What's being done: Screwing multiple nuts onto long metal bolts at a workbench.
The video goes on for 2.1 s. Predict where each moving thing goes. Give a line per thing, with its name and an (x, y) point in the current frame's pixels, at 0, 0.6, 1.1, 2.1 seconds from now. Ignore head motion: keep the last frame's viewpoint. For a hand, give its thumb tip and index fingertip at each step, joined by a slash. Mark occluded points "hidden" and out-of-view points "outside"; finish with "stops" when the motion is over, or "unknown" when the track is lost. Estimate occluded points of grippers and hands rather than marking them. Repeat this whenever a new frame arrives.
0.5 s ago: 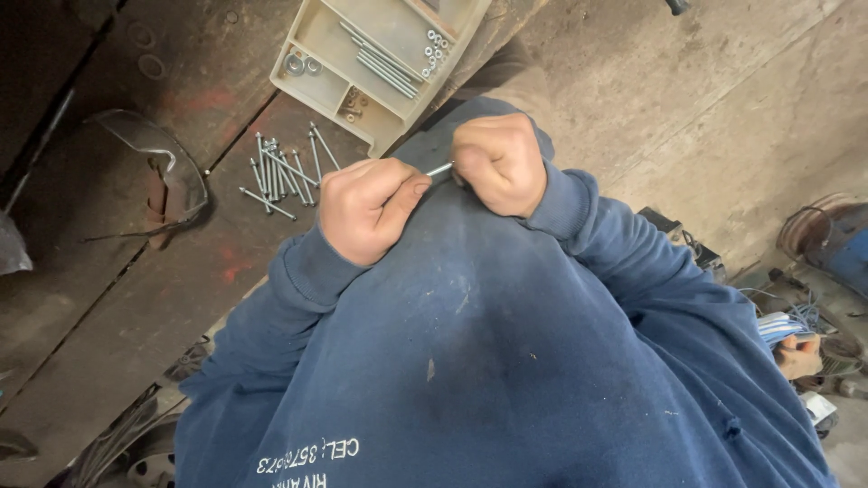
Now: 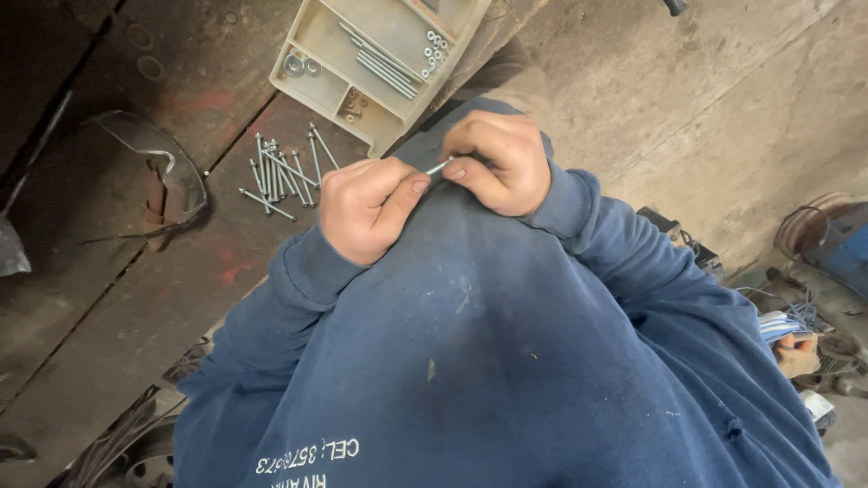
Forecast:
long metal bolt with nut: (437, 168) (431, 168) (438, 168) (367, 135)
left hand: (426, 179)/(417, 184) (417, 172)/(415, 185) (423, 178)/(418, 187) (385, 165)/(392, 164)
right hand: (448, 162)/(453, 156) (450, 162)/(445, 150) (458, 169)/(448, 145) (462, 105)/(455, 80)

